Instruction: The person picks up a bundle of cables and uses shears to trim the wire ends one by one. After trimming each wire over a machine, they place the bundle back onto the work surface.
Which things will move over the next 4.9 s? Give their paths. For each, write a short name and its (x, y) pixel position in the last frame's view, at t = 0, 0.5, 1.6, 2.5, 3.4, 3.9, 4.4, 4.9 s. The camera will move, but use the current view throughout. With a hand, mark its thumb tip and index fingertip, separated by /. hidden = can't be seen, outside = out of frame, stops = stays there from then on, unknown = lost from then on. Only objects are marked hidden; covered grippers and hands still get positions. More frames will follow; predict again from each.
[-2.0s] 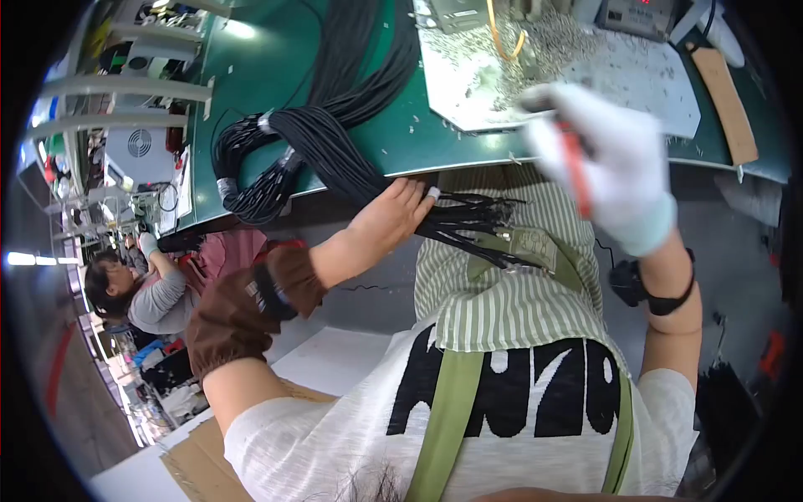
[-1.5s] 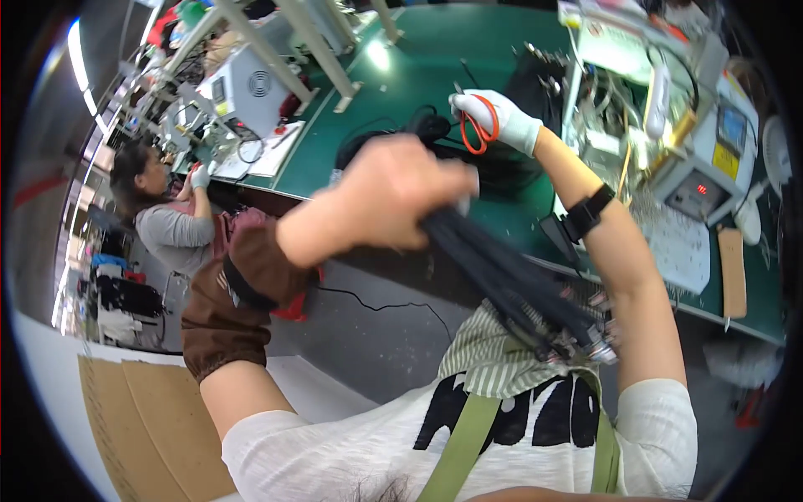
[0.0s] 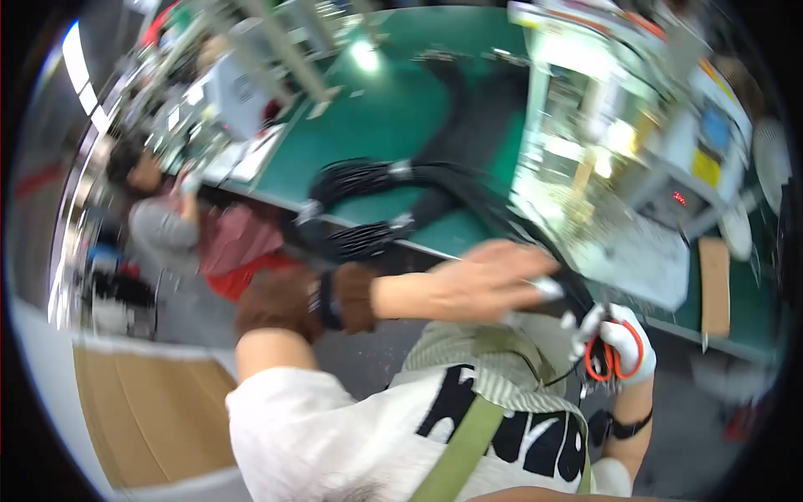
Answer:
bundle of black cables: (439, 178) (421, 138) (443, 147) (489, 171) (478, 151) (479, 153) stops
orange-handled shears: (609, 345) (537, 328) (574, 329) (583, 324) (541, 340) stops
left hand: (508, 305)/(543, 289) (433, 235)/(467, 195) (513, 312)/(519, 288) (530, 309)/(542, 277) (527, 283)/(530, 249) (524, 288)/(532, 252) (537, 282)/(539, 250) (537, 285)/(541, 255)
right hand: (608, 328)/(588, 338) (517, 310)/(501, 319) (562, 301)/(553, 306) (574, 298)/(560, 304) (531, 324)/(536, 333) (537, 323)/(550, 318) (539, 328)/(544, 336) (543, 318)/(551, 319)

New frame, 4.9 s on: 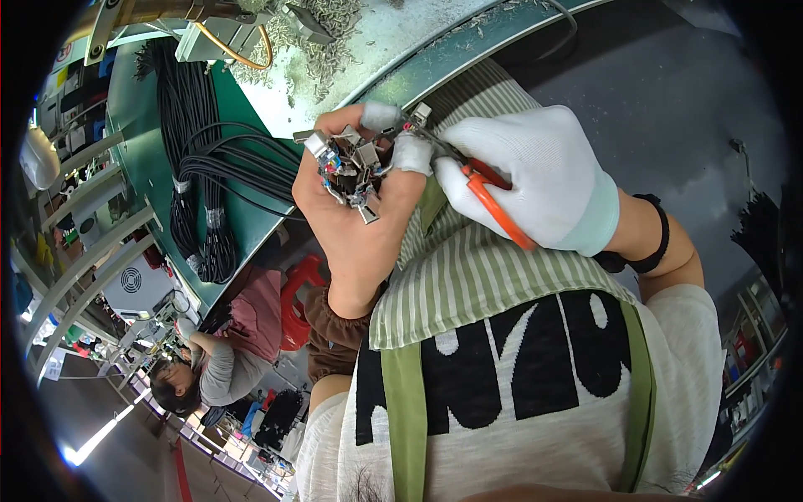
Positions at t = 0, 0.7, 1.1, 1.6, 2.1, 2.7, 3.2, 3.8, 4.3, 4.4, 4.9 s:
bundle of black cables: (223, 168) (219, 170) (215, 171) (206, 170) (202, 161) (206, 169) (206, 172) (209, 164) (216, 176) stops
orange-handled shears: (479, 184) (469, 181) (471, 173) (429, 36) (373, 30) (385, 47) (409, 44) (445, 123) (466, 161) (456, 157) (444, 172)
left hand: (413, 145)/(381, 117) (405, 151)/(376, 130) (395, 151)/(380, 125) (283, 102)/(296, 100) (286, 74)/(300, 98) (312, 89)/(315, 97) (290, 94)/(304, 102) (371, 170)/(349, 139) (383, 136)/(376, 117) (379, 139)/(371, 120) (371, 134)/(343, 113)
right hand: (456, 167)/(467, 156) (439, 170)/(462, 164) (431, 184)/(458, 180) (402, 43)/(429, 35) (322, 47)/(366, 62) (354, 79)/(371, 81) (397, 73)/(403, 57) (412, 141)/(431, 138) (456, 121)/(454, 100) (459, 126)/(450, 105) (430, 163)/(420, 140)

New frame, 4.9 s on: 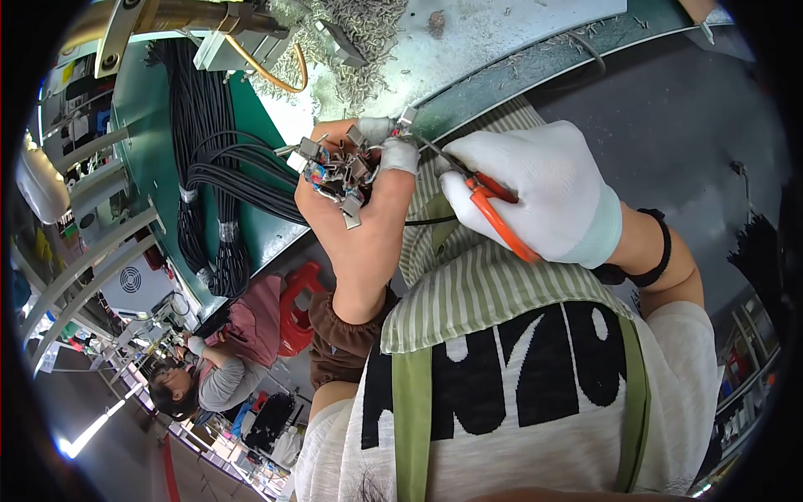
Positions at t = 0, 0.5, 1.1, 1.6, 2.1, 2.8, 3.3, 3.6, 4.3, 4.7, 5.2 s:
bundle of black cables: (230, 178) (229, 179) (230, 176) (229, 180) (226, 181) (215, 170) (214, 165) (216, 165) (226, 170) (224, 177) (226, 171)
orange-handled shears: (479, 192) (479, 195) (475, 189) (473, 185) (445, 54) (421, 36) (417, 38) (417, 31) (468, 118) (465, 186) (466, 191)
left hand: (404, 147)/(374, 123) (413, 170)/(375, 140) (410, 162)/(380, 136) (398, 157)/(386, 142) (321, 92)/(324, 91) (332, 83)/(333, 87) (340, 80)/(331, 81) (336, 87)/(338, 91) (414, 183)/(398, 153) (388, 155)/(356, 135) (399, 172)/(356, 137)

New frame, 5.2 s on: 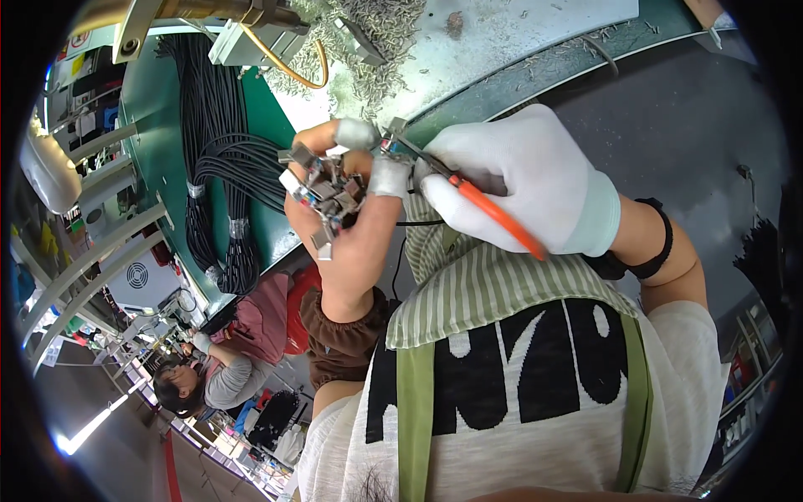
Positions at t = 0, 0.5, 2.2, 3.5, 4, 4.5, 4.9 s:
orange-handled shears: (469, 190) (481, 197) (419, 31) (512, 117) (485, 116) (460, 139) (463, 169)
left hand: (404, 170)/(361, 135) (410, 165)/(375, 133) (340, 64)/(333, 81) (308, 144)/(355, 124) (376, 156)/(377, 113) (395, 142)/(392, 127) (389, 130)/(373, 110)
right hand: (445, 196)/(447, 182) (460, 185)/(462, 172) (352, 38)/(398, 55) (491, 120)/(491, 95) (442, 124)/(450, 113) (438, 130)/(443, 115) (452, 152)/(450, 137)

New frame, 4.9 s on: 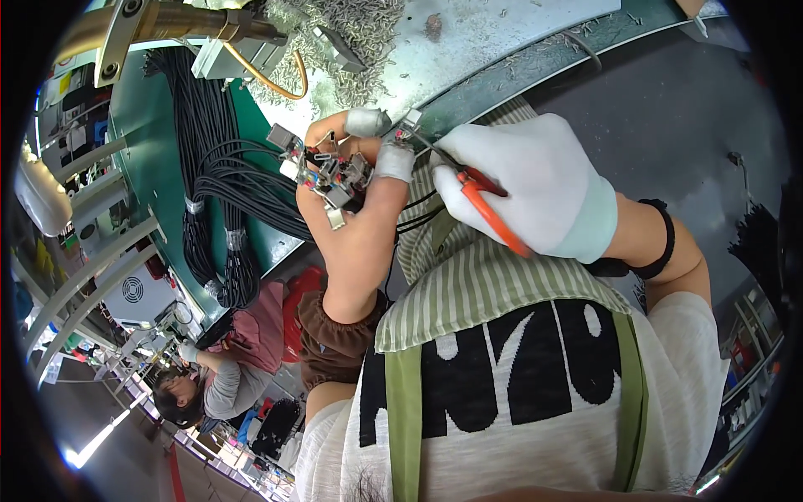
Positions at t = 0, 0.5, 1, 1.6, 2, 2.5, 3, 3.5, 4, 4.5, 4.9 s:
orange-handled shears: (473, 188) (460, 191) (470, 185) (415, 37) (428, 39) (428, 37) (478, 152) (510, 134) (527, 138) (471, 214) (476, 213)
left hand: (398, 148)/(380, 126) (404, 171)/(384, 149) (365, 161)/(369, 139) (316, 75)/(322, 75) (328, 81)/(333, 95) (327, 79)/(330, 79) (414, 207)/(397, 145) (423, 216)/(385, 139) (408, 199)/(384, 151) (390, 175)/(354, 145) (410, 186)/(371, 164)
right hand: (461, 170)/(460, 156) (444, 186)/(455, 173) (431, 186)/(438, 182) (362, 42)/(397, 52) (369, 41)/(418, 65) (368, 59)/(423, 85) (452, 121)/(453, 100) (458, 133)/(485, 172) (471, 156)/(502, 183) (463, 190)/(466, 173) (450, 202)/(456, 187)

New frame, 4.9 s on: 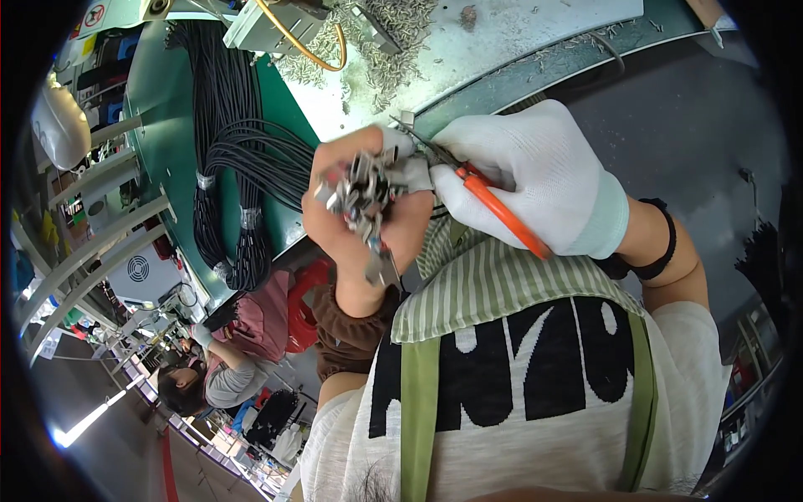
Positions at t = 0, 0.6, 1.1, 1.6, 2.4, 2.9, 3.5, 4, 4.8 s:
bundle of black cables: (243, 156) (242, 159) (241, 156) (232, 154) (233, 147) (244, 165) (247, 151) (255, 162) (259, 162)
orange-handled shears: (477, 186) (455, 175) (490, 64) (428, 33) (428, 28) (490, 46) (482, 125) (504, 128) (488, 183)
left hand: (414, 160)/(377, 135) (400, 150)/(371, 125) (328, 105)/(333, 112) (343, 58)/(344, 74) (352, 66)/(354, 72) (429, 199)/(418, 176) (422, 178)/(386, 118) (435, 170)/(429, 135) (435, 155)/(404, 130)
right hand: (452, 174)/(458, 161) (453, 149)/(453, 131) (446, 54)/(467, 85) (381, 43)/(405, 48) (371, 35)/(423, 67) (433, 48)/outside (437, 136)/(443, 146) (458, 148)/(477, 157) (476, 161)/(474, 140)

